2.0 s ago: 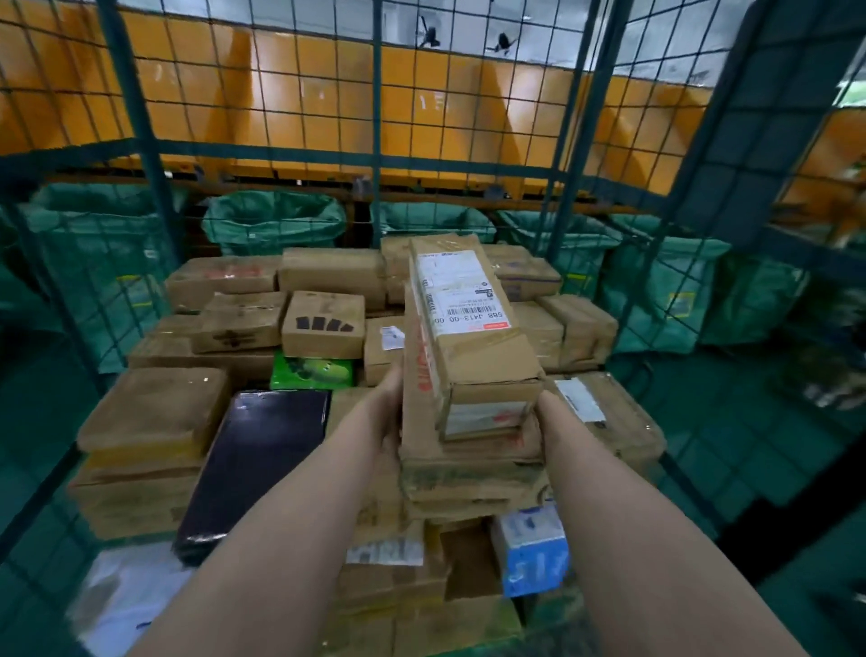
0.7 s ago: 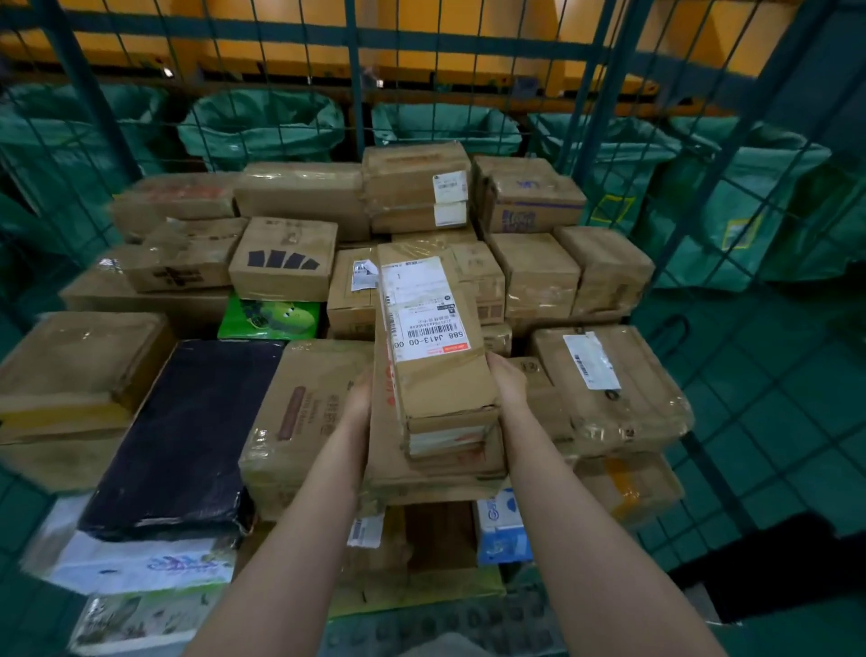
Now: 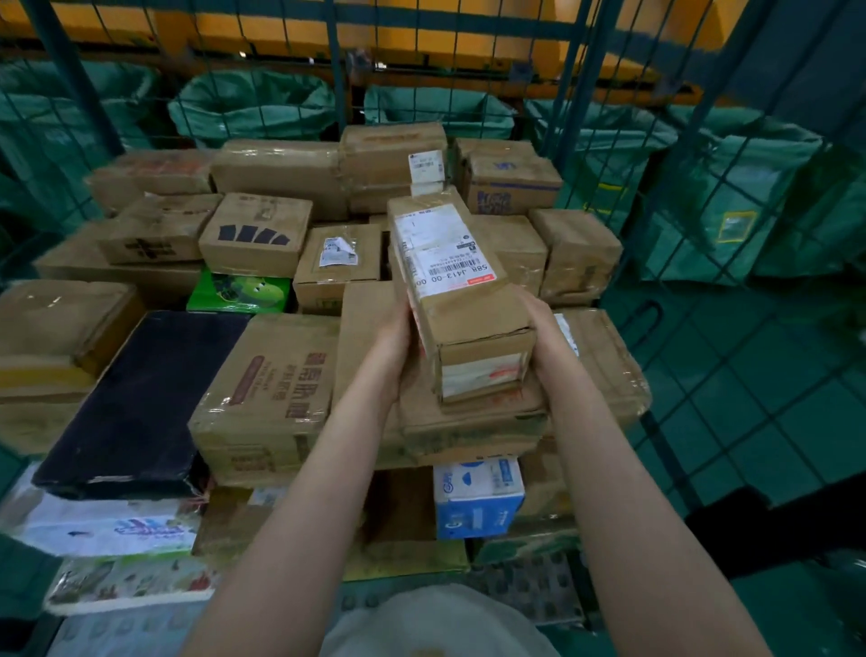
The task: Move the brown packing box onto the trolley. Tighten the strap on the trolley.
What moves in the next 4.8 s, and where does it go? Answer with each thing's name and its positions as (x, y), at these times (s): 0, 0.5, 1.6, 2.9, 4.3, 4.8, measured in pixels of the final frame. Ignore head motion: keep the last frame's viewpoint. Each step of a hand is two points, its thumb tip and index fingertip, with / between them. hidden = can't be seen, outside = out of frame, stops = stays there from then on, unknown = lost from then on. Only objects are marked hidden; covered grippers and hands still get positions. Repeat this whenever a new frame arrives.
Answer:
narrow brown box with white label: (457, 291) (514, 313) (539, 320) (548, 351) (551, 359) (551, 359)
brown box with red lettering: (463, 404) (513, 407) (480, 371) stops
black strap with metal buckle: (785, 526) (785, 526) (785, 526) (785, 526) outside (825, 393)
left hand: (417, 288)/(447, 311) (480, 297)/(508, 312) (536, 285)/(533, 288) (575, 356)/(585, 356) (709, 507)/(736, 484) (672, 561)/(646, 522)
right hand: (493, 289)/(481, 293) (546, 310)/(535, 314) (558, 287)/(553, 287) (594, 335)/(598, 323) (755, 516)/(757, 515) (690, 508)/(676, 494)

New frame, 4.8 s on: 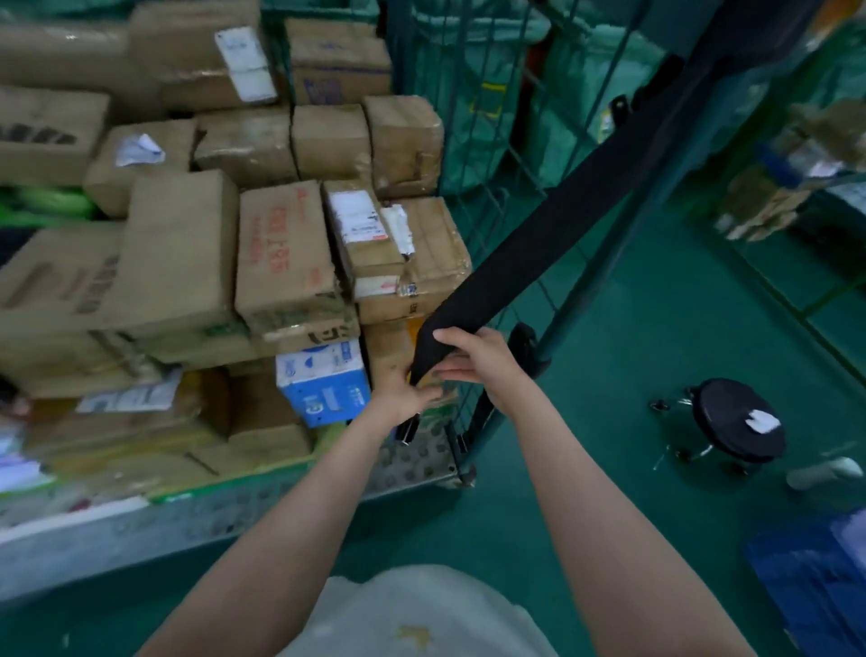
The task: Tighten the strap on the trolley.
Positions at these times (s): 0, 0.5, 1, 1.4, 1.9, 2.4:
black strap with metal buckle: (555, 230) (521, 230) (402, 306) (336, 362) (269, 475) (120, 503)
left hand: (440, 386)/(430, 363) (345, 398)/(340, 407) (245, 453)/(247, 433) (120, 590)/(136, 524) outside/(100, 593) outside
right hand: (431, 334)/(433, 329) (358, 473)/(355, 419) (190, 517)/(205, 490) (151, 554)/(154, 518) (86, 637)/(78, 636) outside/(4, 585)

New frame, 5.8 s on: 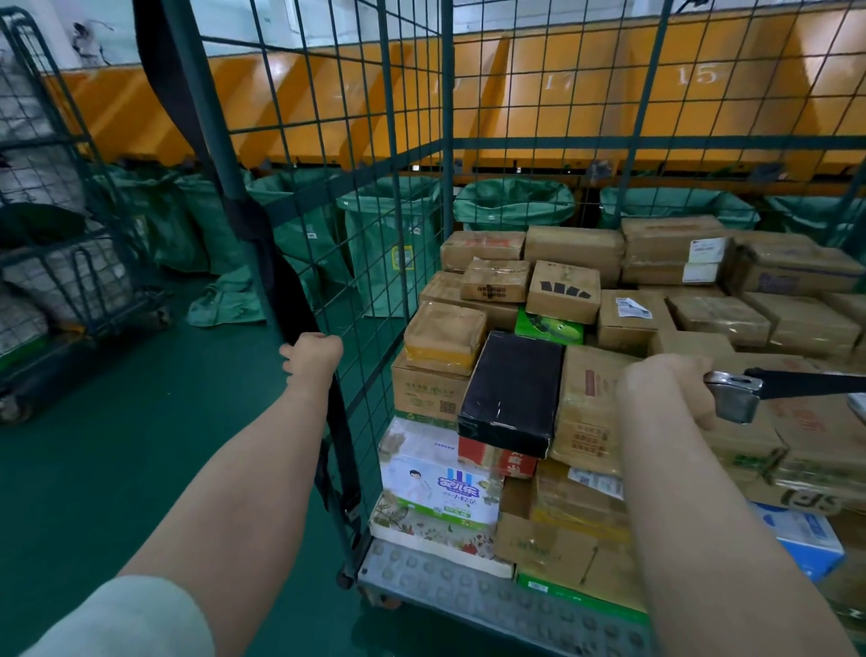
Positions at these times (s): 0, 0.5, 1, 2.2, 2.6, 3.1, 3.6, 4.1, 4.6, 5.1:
black strap with metal buckle: hidden hidden (825, 389) outside outside outside outside outside outside outside
black strap with metal end piece: (295, 318) (332, 289) (371, 277) (454, 317) (476, 340) (482, 359) (450, 371) (465, 402) (487, 434) (509, 427)
left hand: (329, 343)/(324, 342) (407, 331)/(406, 326) (479, 313)/(488, 295) (705, 403)/(680, 383) (724, 366)/(706, 353) (752, 442)/(726, 350) (685, 513)/(733, 481) (757, 510)/(775, 507) (817, 517)/(807, 502) (821, 517)/(806, 494)

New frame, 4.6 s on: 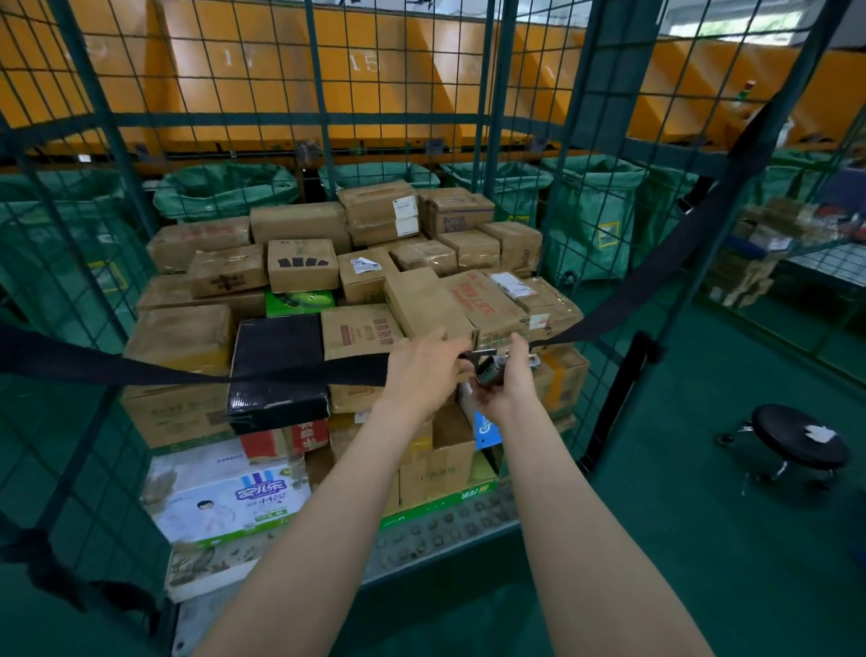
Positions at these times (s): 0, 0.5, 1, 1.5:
black strap with metal buckle: (649, 278) (650, 287) (631, 279) (618, 285)
black strap with metal end piece: (189, 375) (214, 368) (220, 371) (207, 357)
left hand: (472, 351)/(469, 346) (475, 351)/(469, 342) (464, 377)/(474, 344) (427, 405)/(443, 389)
right hand: (505, 333)/(475, 357) (508, 330)/(493, 366) (477, 343)/(475, 375) (467, 384)/(461, 404)

